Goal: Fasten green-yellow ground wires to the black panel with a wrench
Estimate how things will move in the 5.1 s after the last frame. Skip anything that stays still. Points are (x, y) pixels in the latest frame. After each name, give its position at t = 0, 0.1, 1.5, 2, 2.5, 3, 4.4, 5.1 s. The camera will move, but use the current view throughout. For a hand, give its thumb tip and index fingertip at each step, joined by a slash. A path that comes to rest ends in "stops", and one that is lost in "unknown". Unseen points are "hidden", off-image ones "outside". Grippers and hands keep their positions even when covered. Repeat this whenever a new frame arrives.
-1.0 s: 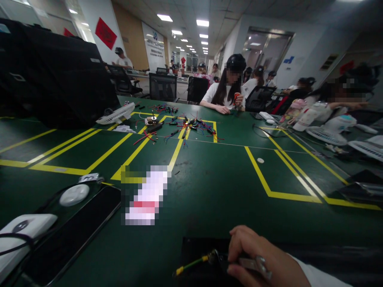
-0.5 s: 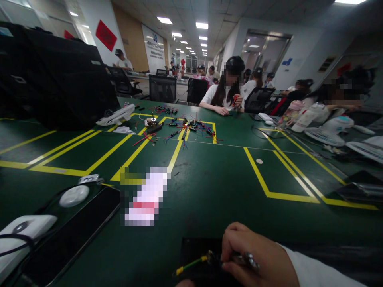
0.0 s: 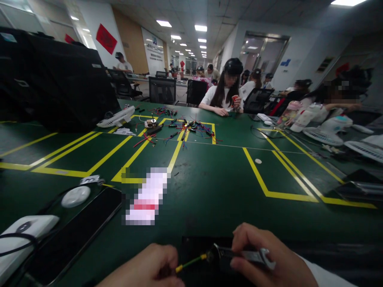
silver wrench: (247, 255) (246, 258) (244, 257) (241, 265) (240, 257) (241, 262) (239, 259) (236, 263)
green-yellow ground wire: (191, 262) (191, 261) (193, 252) stops
left hand: (176, 283)/(175, 283) (177, 284)/(173, 279) (190, 252)/(173, 270) (187, 252)/(173, 269) (187, 247)/(172, 266) (186, 248)/(171, 267) (186, 251)/(172, 270) (186, 250)/(173, 269)
right hand: (237, 260)/(239, 258) (235, 264)/(237, 260) (233, 259)/(237, 260) (218, 270)/(229, 271) (225, 256)/(231, 269) (222, 268)/(233, 269) (222, 262)/(233, 265) (219, 262)/(223, 266)

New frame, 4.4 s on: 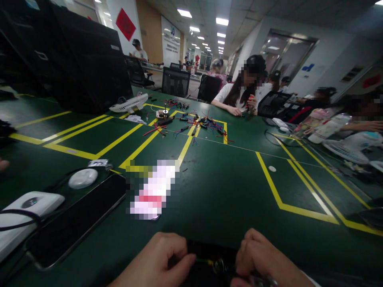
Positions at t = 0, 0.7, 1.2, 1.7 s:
right hand: (235, 278)/(248, 286) (229, 275)/(236, 283) unknown

